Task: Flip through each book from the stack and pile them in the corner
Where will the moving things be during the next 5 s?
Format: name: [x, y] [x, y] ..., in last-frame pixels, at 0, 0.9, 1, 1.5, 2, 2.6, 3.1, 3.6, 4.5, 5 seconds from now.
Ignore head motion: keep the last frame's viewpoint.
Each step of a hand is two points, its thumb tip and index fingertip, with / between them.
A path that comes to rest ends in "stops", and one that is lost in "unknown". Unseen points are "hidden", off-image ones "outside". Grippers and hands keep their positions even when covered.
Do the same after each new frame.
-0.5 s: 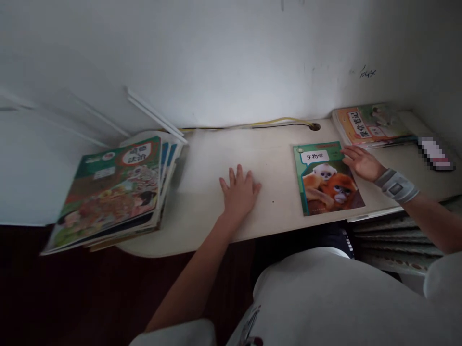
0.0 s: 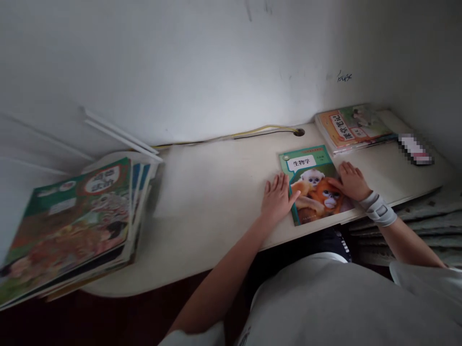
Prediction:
green biology textbook with monkeys on the cover: [315, 185] [316, 186] [315, 184] [313, 186] [314, 185] [314, 184] [303, 190] [299, 191] [298, 185] [293, 184]
left hand: [297, 191]/[287, 176] [299, 191]/[288, 176] [300, 192]/[290, 178] [315, 182]/[317, 184] [314, 185]/[316, 189] [289, 192]/[286, 197] [268, 201]/[249, 184] [258, 201]/[251, 185] [250, 204]/[251, 188] [261, 208]/[259, 192]
right hand: [327, 181]/[335, 166] [327, 180]/[332, 166] [327, 181]/[326, 164] [316, 193]/[307, 168] [323, 190]/[314, 165] [290, 182]/[288, 159] [269, 189]/[267, 172] [279, 230]/[265, 208] [272, 216]/[265, 209] [287, 205]/[265, 194]

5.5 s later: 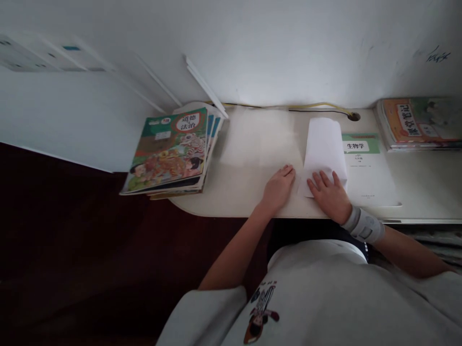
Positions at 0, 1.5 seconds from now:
left hand: [295, 179]/[297, 172] [299, 192]/[300, 181]
right hand: [315, 191]/[309, 182] [312, 139]/[313, 123]

